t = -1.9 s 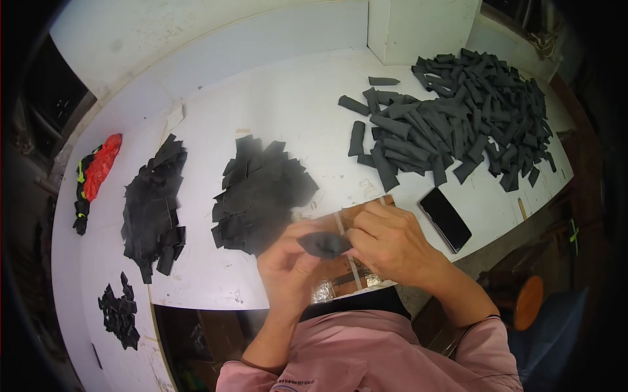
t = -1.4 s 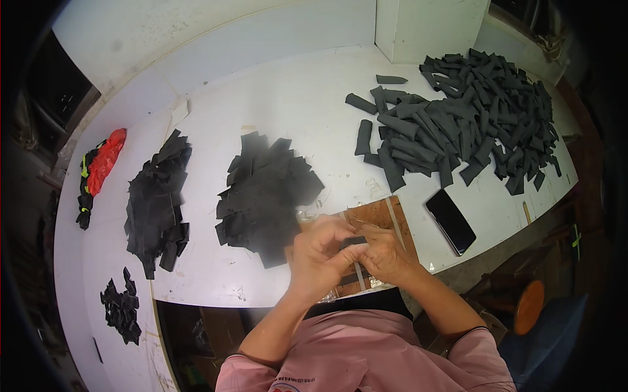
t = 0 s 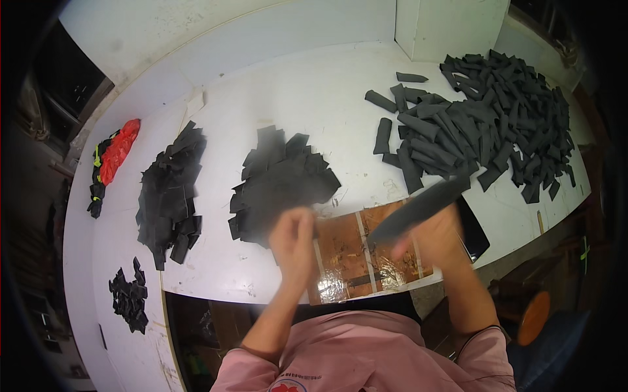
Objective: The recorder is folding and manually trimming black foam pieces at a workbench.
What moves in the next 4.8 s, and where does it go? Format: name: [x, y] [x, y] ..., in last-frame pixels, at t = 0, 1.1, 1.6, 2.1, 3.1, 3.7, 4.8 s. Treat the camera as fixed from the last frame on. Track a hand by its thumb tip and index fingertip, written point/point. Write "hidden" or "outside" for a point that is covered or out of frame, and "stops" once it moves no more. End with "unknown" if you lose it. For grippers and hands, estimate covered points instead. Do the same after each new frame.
black fabric sleeve: hidden [304, 217] [340, 252] [339, 257] [329, 261] [340, 255] [372, 306]
left hand: [314, 216]/[314, 214] [304, 184]/[302, 185] [337, 267]/[338, 266] [331, 275]/[334, 276] [336, 278]/[333, 276] [333, 279]/[333, 264] [348, 296]/[363, 261]
right hand: [405, 213]/[402, 220] [384, 266]/[377, 276] [346, 284]/[357, 268] [349, 286]/[352, 276] [341, 288]/[344, 274] [351, 281]/[351, 283] [383, 276]/[388, 283]

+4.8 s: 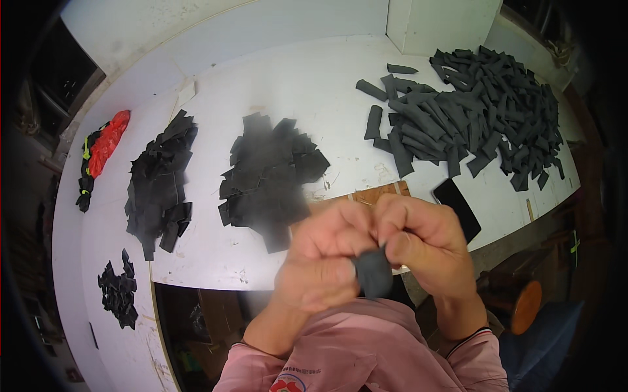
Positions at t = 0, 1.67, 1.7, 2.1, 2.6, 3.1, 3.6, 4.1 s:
black fabric sleeve: [373, 272] [340, 216] [344, 218] [363, 228] [333, 219] [370, 220] [367, 225] [346, 222]
left hand: [348, 261]/[360, 226] [326, 208]/[339, 192] [327, 211]/[340, 195] [357, 231]/[349, 210] [335, 224]/[335, 214] [376, 228]/[374, 219] [372, 229]/[371, 211] [325, 217]/[335, 205]
right hand: [382, 239]/[387, 248] [355, 202]/[358, 217] [357, 204]/[359, 218] [358, 212]/[359, 226] [354, 239]/[366, 217] [364, 230]/[366, 226] [365, 233]/[361, 218] [355, 237]/[372, 231]

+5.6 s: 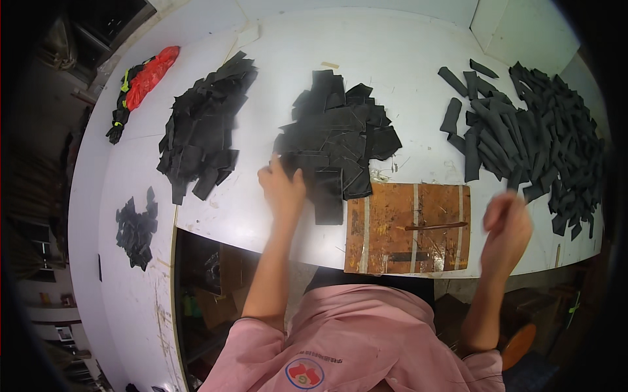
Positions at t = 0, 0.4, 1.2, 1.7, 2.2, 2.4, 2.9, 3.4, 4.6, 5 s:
black fabric sleeve: hidden [298, 169] [361, 277] [363, 257] [340, 226] [354, 222] [366, 248] [394, 270] [415, 214] [437, 221]
left hand: [293, 171]/[280, 158] [286, 166]/[283, 164] [358, 254]/[364, 251] [348, 272]/[350, 271] [354, 248]/[351, 242] [354, 245]/[348, 226] [359, 252]/[359, 230] [395, 283]/[400, 262] [399, 201]/[425, 184] [426, 225]/[430, 207]
right hand: [518, 196]/[491, 202] [380, 259]/[381, 255] [367, 277]/[387, 274] [363, 274]/[371, 264] [365, 250]/[367, 246] [373, 243]/[374, 238] [378, 251]/[378, 261] [403, 271]/[408, 270] [431, 199]/[424, 216] [441, 214]/[444, 208]

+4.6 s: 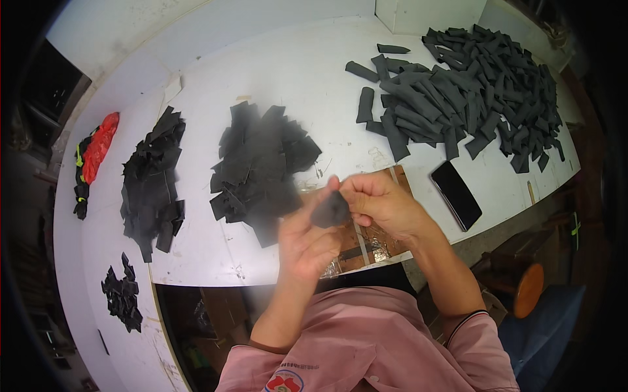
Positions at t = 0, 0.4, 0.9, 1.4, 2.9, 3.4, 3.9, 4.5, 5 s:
black fabric sleeve: [331, 211] [349, 211] [352, 218] [357, 220] hidden hidden hidden hidden hidden
black fabric sleeve: [267, 230] [267, 230] [267, 230] [267, 230] [309, 245] [315, 238] [315, 237] [311, 241] [287, 228]
left hand: [310, 204]/[331, 181] [335, 218]/[334, 200] [366, 225]/[360, 208] [361, 220]/[361, 203] [289, 255]/[288, 243] [287, 265]/[290, 255] [287, 263]/[290, 255] [286, 260]/[288, 253] [296, 248]/[292, 242]
right hand: [341, 192]/[343, 209] [353, 203]/[358, 196] [356, 227]/[366, 222] [357, 224]/[361, 219] [304, 245]/[300, 235] [316, 233]/[309, 224] [315, 234]/[311, 224] [310, 248]/[316, 246] [314, 246]/[310, 240]

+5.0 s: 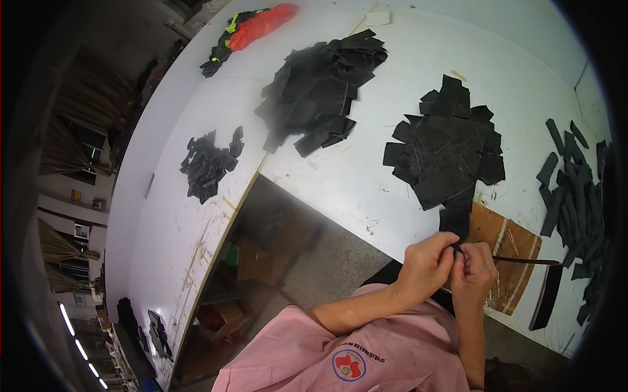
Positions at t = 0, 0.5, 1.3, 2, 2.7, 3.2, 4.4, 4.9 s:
black fabric sleeve: [454, 223] [464, 249] [515, 293] [521, 254] [496, 257] [509, 251] [500, 247] [588, 195]
left hand: [453, 247]/[454, 240] [449, 251]/[458, 233] [516, 281]/[523, 272] [521, 239]/[538, 225] [514, 249]/[521, 225] [518, 256]/[521, 245] [517, 230]/[517, 230] [478, 169]/[479, 164]
right hand: [463, 256]/[466, 249] [464, 264]/[465, 267] [532, 291]/[530, 294] [534, 235]/[524, 249] [513, 248]/[505, 256] [507, 266]/[519, 263] [503, 267]/[511, 270] [531, 263]/[513, 271]

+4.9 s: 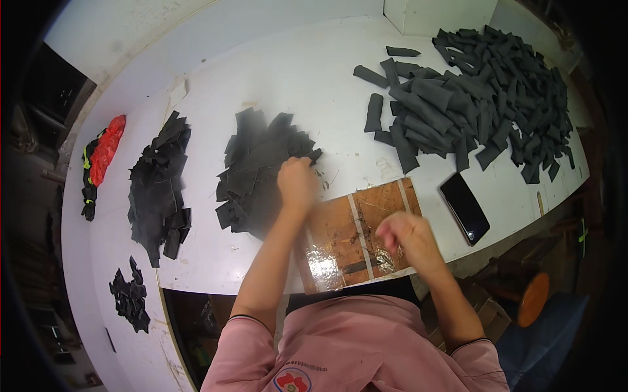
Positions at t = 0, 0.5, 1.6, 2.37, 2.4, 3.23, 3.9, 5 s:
black fabric sleeve: [308, 160] [286, 224] [303, 284] [293, 241] [296, 243] [336, 278] [347, 235] [347, 231]
left hand: [304, 171]/[304, 166] [262, 211]/[259, 207] [285, 272]/[291, 265] [292, 273]/[286, 259] [294, 277]/[289, 261] [326, 280]/[328, 270] [329, 229]/[351, 205] [361, 246]/[358, 227]
right hand: [392, 219]/[380, 236] [312, 265]/[319, 263] [312, 274]/[313, 269] [311, 262]/[311, 258] [309, 268]/[310, 264] [345, 284]/[354, 281] [363, 214]/[366, 232] [360, 242]/[371, 235]

